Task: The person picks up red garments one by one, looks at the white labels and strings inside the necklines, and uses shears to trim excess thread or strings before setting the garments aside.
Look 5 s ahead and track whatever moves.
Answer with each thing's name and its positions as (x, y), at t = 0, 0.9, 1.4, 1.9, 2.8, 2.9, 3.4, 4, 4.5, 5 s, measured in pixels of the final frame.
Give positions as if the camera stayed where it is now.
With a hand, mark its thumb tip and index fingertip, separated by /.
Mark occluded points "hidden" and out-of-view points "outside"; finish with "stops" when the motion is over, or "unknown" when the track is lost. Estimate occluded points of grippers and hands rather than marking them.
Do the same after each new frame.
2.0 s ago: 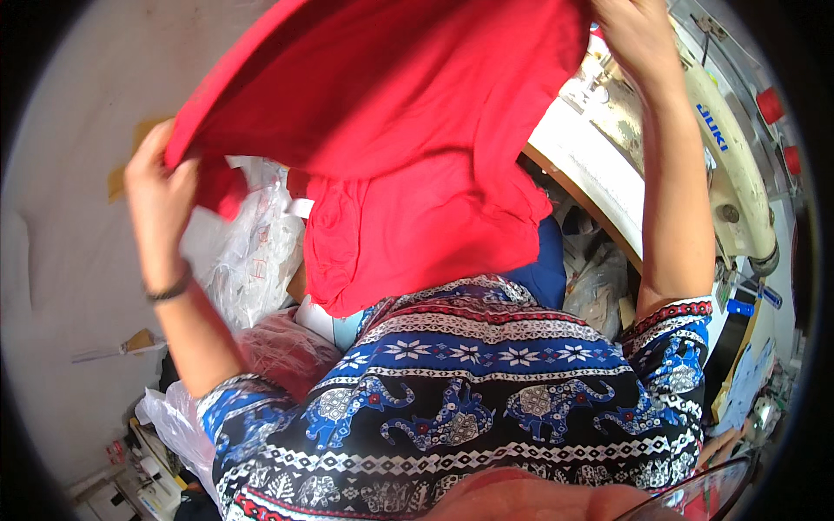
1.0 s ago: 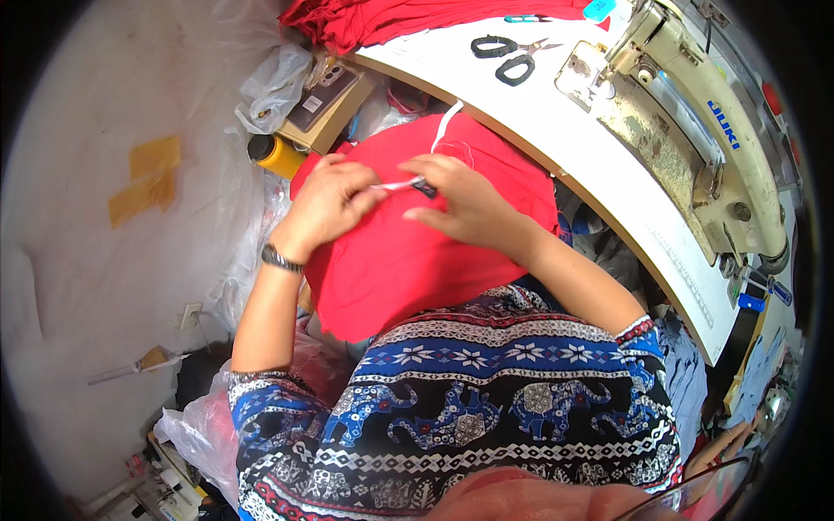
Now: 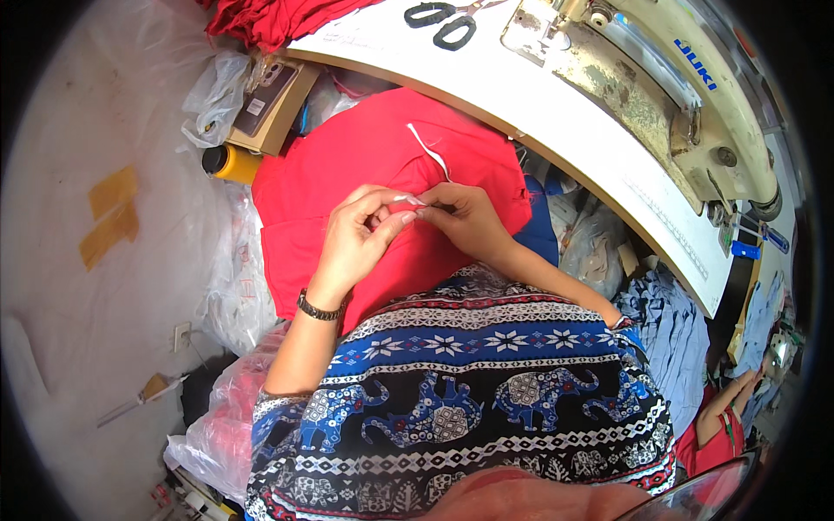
red T-shirt with white neck tape: (391, 195) (377, 201) (374, 198) (387, 192) (402, 195) (401, 196) (401, 192) (394, 193) (414, 204) (417, 206)
left hand: (405, 218)/(407, 209) (411, 198)/(416, 193) (417, 209)/(419, 198) (410, 207)/(411, 196) (393, 195)/(373, 190) (387, 191)/(358, 180) (417, 199)/(390, 178) (410, 189)/(388, 175) (426, 171)/(419, 166) (447, 34)/(436, 16)
right hand: (420, 212)/(416, 209) (426, 190)/(429, 187) (436, 200)/(426, 190) (429, 198)/(421, 192) (422, 201)/(417, 184) (427, 200)/(425, 181) (404, 236)/(401, 183) (421, 201)/(420, 187) (430, 186)/(420, 189) (436, 180)/(418, 184)

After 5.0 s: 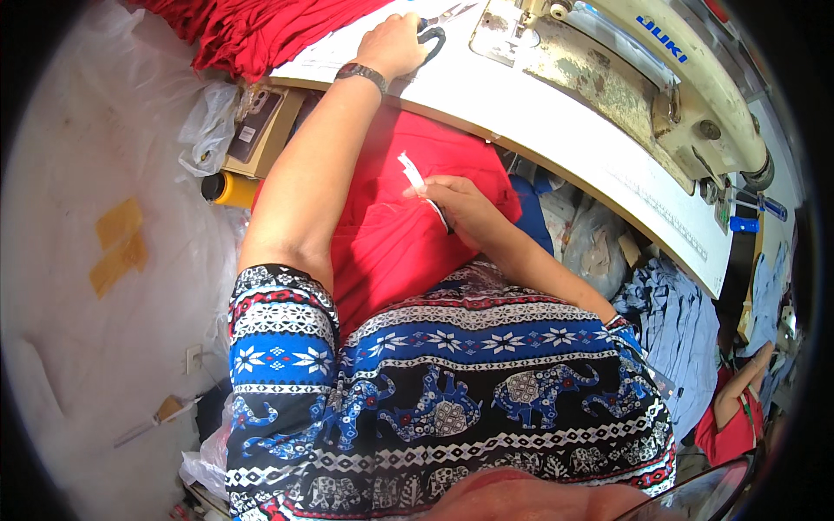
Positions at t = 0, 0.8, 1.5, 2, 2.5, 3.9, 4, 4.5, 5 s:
red T-shirt with white neck tape: (397, 215) (375, 211) (344, 210) (352, 227) (352, 227) (362, 224) (361, 223) (357, 222) (363, 208)
black-handled shears: (430, 29) (316, 246) (345, 247) (317, 187) (431, 25) (407, 26) stops
left hand: (421, 45)/(410, 29) (301, 283)/(298, 254) (328, 279)/(330, 248) (326, 217)/(316, 194) (440, 39)/(427, 31) (288, 276)/(302, 273) (291, 276)/(309, 273) (319, 259)/(320, 246) (345, 244)/(338, 230)
right hand: (421, 189)/(405, 194) (402, 192)/(392, 192) (400, 207)/(389, 208) (436, 177)/(428, 157) (460, 243)/(463, 203) (465, 184)/(442, 189) (458, 182)/(437, 187) (473, 193)/(467, 190) (439, 179)/(440, 169)

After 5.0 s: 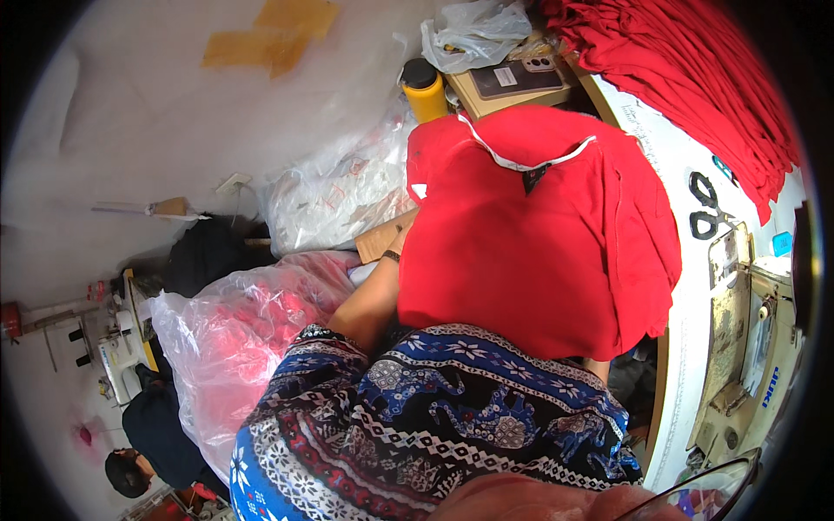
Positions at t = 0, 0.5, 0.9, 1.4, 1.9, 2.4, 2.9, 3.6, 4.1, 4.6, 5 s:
red T-shirt with white neck tape: (534, 234) (469, 175) (344, 150) (449, 181) stops
left hand: (474, 226)/(471, 204) (399, 166)/(388, 144) (210, 211)/(205, 223) (341, 187)/(339, 173) (605, 245)/(606, 233) (532, 277)/(543, 251) (542, 262)/(555, 231) (538, 259)/(559, 231) (538, 239)/(557, 215) (541, 244)/(558, 221) (544, 245)/(560, 222)
right hand: (578, 254)/(580, 244) (560, 223)/(568, 205) (469, 150)/(475, 135) (604, 389)/(604, 383) (641, 402)/(648, 395) (664, 394)/(665, 392) (673, 397)/(673, 387) (663, 384)/(674, 387) stops

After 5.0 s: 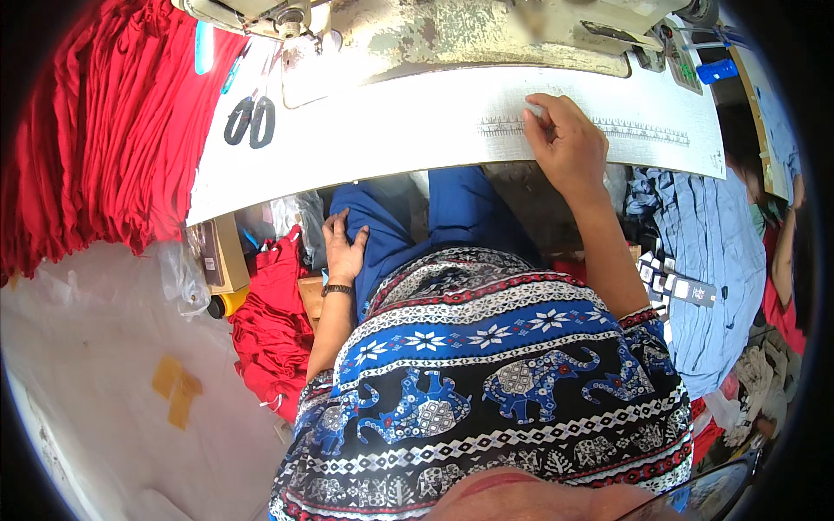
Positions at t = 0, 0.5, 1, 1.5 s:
left hand: (365, 231)/(345, 210) (357, 232)/(335, 213) (356, 234)/(333, 212) (352, 241)/(330, 219)

